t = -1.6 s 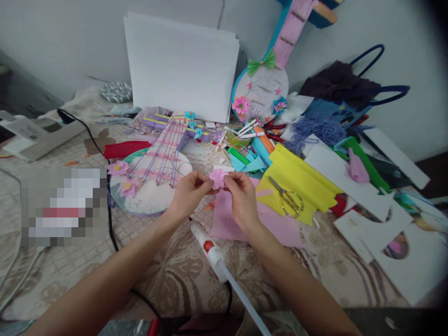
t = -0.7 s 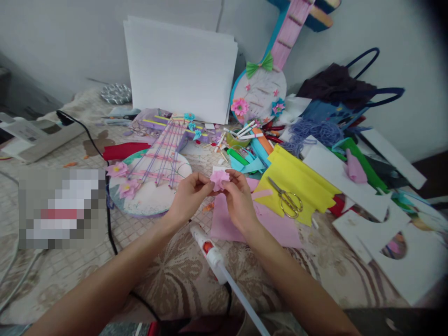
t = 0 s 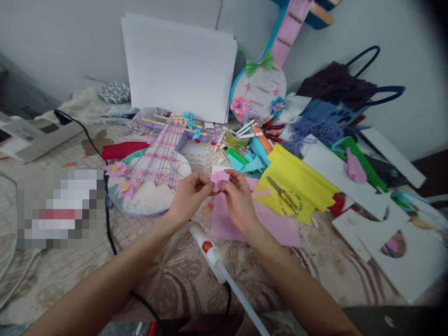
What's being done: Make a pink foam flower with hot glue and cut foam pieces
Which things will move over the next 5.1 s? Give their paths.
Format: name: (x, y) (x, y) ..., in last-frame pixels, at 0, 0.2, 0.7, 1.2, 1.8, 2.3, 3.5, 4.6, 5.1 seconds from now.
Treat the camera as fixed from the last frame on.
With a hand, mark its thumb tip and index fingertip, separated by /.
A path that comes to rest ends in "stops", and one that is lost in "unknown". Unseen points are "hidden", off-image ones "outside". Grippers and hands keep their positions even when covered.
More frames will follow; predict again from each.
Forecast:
pink foam flower: (219, 179) (219, 179) (218, 178) (217, 184) (219, 184) (213, 180) (207, 175) stops
left hand: (217, 184)/(211, 187) (217, 185)/(211, 188) (215, 183)/(211, 185) (212, 185)/(209, 188) (216, 189)/(211, 189) (211, 182)/(205, 183) (206, 178)/(201, 178) stops
right hand: (223, 183)/(228, 173) (224, 183)/(227, 172) (228, 183)/(231, 172) (231, 181)/(229, 175) (221, 191)/(222, 175) (257, 170)/(254, 171) (257, 200)/(247, 197) (256, 208)/(244, 206) (253, 201)/(243, 200)

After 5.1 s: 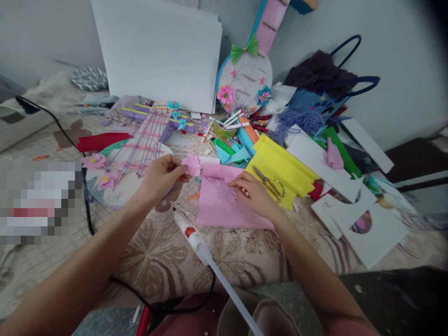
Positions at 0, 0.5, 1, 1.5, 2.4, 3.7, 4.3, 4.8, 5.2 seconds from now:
pink foam flower: (192, 165) (193, 168) (192, 169) (193, 181) stops
gold-handled scissors: (270, 184) (270, 184) (270, 184) (270, 184) (270, 184) (290, 188) (308, 211) stops
left hand: (190, 169)/(184, 169) (188, 169)/(183, 170) (186, 171)/(184, 173) (185, 178)/(187, 178) (177, 164)/(176, 165) (201, 182)/(200, 186) (221, 172)/(221, 174) (221, 181)/(220, 185) (234, 183)/(235, 184)
right hand: (237, 189)/(227, 189) (225, 182)/(215, 181) (226, 188)/(218, 188) (228, 190)/(220, 188) (278, 175)/(276, 177) (287, 195)/(286, 190) (296, 217)/(293, 212) stops

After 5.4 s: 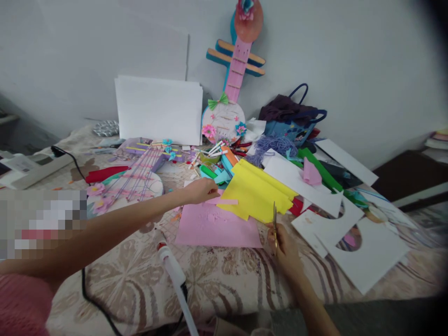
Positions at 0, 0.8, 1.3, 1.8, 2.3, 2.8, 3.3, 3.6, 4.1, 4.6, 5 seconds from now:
gold-handled scissors: (275, 228) (274, 226) (274, 226) (273, 227) (272, 225) (249, 197) (221, 174) (215, 172) (206, 171) (202, 174) (200, 175)
small orange foam piece: hidden hidden hidden hidden hidden (206, 170) (204, 182) (198, 183) (191, 186) (189, 189) (186, 190)
left hand: (217, 194)/(213, 198) (192, 165)/(195, 162) (193, 162)/(195, 162) (193, 165)/(194, 161) (192, 160)/(192, 161) (209, 174)/(207, 175) (204, 181)/(203, 184) (197, 172)/(197, 182) (191, 186)/(192, 183) (187, 186)/(189, 188) (185, 189)/(186, 193)
right hand: (269, 234)/(267, 231) (269, 234)/(267, 230) (269, 233)/(267, 231) (268, 234)/(266, 230) (268, 234)/(267, 232) (241, 208)/(241, 206) (208, 181)/(213, 179) (203, 181)/(207, 177) (193, 182)/(198, 178) (191, 188)/(194, 182) (188, 190)/(192, 184)

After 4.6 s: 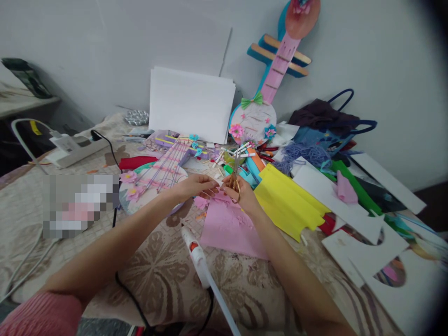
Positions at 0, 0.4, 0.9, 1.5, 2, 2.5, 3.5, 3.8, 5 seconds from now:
gold-handled scissors: (235, 175) (233, 176) (233, 177) (232, 177) (226, 192) (219, 196) (217, 194) (216, 194) (226, 188)
small orange foam piece: (220, 189) (217, 190) (217, 192) (214, 193) (206, 177) (208, 177) (207, 174) (206, 174) (214, 196)
left hand: (220, 187)/(219, 188) (218, 189)/(216, 193) (218, 194)/(218, 192) (216, 193)/(214, 192) (209, 174)/(205, 177) (210, 174)/(207, 177) (208, 173)/(205, 175) (207, 173)/(204, 174) (214, 185)/(214, 178)
right hand: (223, 188)/(225, 182) (220, 190)/(223, 184) (219, 192)/(222, 186) (219, 190)/(222, 185) (224, 193)/(222, 204) (216, 199)/(218, 209) (212, 195)/(216, 205) (211, 194)/(215, 204) (220, 197)/(219, 200)

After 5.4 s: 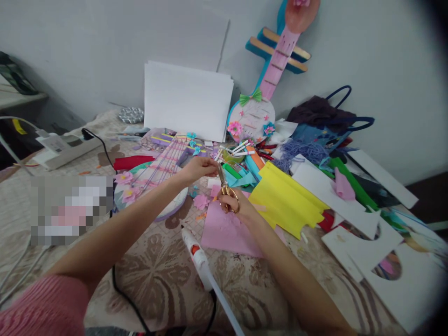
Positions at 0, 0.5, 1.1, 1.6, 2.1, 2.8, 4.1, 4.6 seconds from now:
gold-handled scissors: (225, 188) (239, 191) (233, 192) (232, 194) (228, 204) (225, 216) stops
small orange foam piece: (215, 198) (227, 200) (219, 201) (217, 201) (208, 191) (200, 192) stops
left hand: (218, 169)/(220, 167) (207, 167)/(209, 159) (216, 203)/(214, 205) (216, 203)/(214, 206) (207, 191)/(204, 197) (201, 193)/(198, 196) stops
right hand: (221, 200)/(221, 201) (233, 200)/(232, 204) (223, 202)/(224, 204) (222, 201)/(223, 205) (227, 204)/(223, 218) (221, 222)/(230, 234) stops

